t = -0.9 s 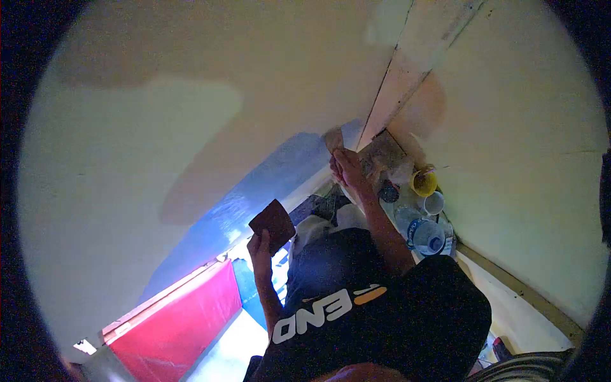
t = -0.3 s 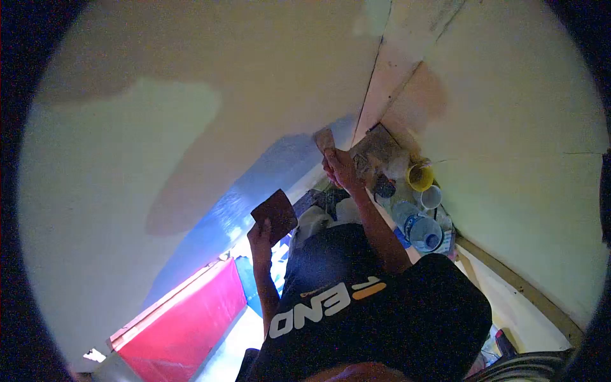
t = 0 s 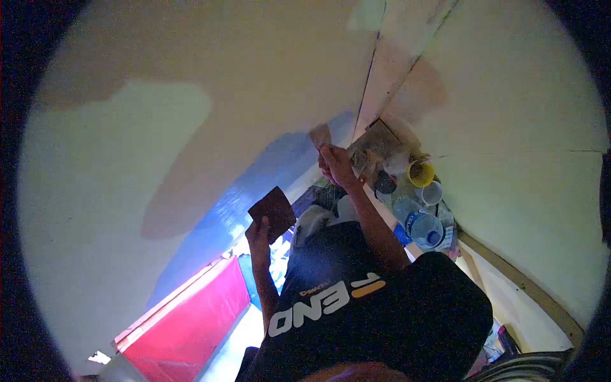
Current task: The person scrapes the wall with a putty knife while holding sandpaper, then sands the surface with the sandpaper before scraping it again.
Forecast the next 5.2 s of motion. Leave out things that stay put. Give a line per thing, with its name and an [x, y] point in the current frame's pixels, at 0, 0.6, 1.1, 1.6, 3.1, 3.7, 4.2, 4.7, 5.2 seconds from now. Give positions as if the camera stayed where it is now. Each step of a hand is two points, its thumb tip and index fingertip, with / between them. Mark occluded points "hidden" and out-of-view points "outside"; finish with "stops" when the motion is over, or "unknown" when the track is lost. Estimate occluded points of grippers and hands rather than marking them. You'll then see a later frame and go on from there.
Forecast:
dark brown sandpaper sheet: [272, 214] [276, 212] [277, 211] [277, 212] [273, 210] [270, 209] [277, 207] stops
left hand: [266, 218]/[270, 219] [265, 214]/[270, 211] [272, 216]/[271, 209] [271, 214]/[271, 209] [270, 214]/[271, 210] [269, 217]/[269, 212] [277, 215]/[276, 210] [278, 213]/[278, 208] [276, 210]/[276, 207]

